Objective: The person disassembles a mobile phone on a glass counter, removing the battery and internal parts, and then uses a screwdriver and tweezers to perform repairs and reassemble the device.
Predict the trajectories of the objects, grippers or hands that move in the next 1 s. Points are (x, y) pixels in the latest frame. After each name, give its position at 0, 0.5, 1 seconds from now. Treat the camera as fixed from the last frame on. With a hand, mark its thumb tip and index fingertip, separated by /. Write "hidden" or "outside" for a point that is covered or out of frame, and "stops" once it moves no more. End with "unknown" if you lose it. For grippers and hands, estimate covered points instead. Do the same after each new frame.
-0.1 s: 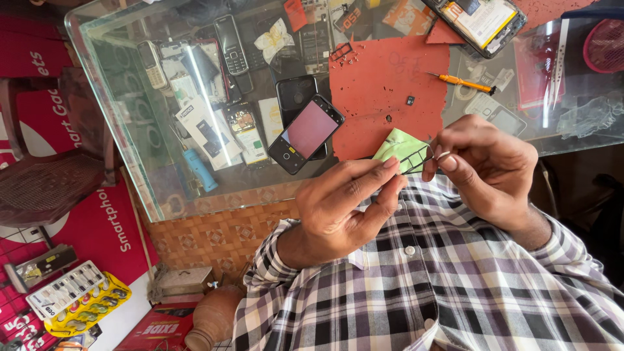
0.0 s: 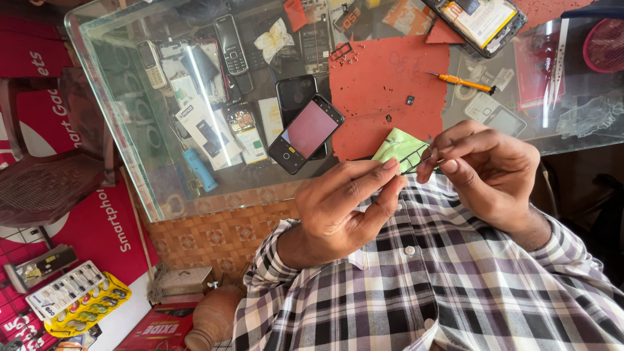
left hand: (403, 182)/(394, 162) (408, 170)/(398, 158) (407, 169)/(401, 155)
right hand: (448, 162)/(445, 158) (436, 147)/(437, 138) (429, 144)/(431, 139)

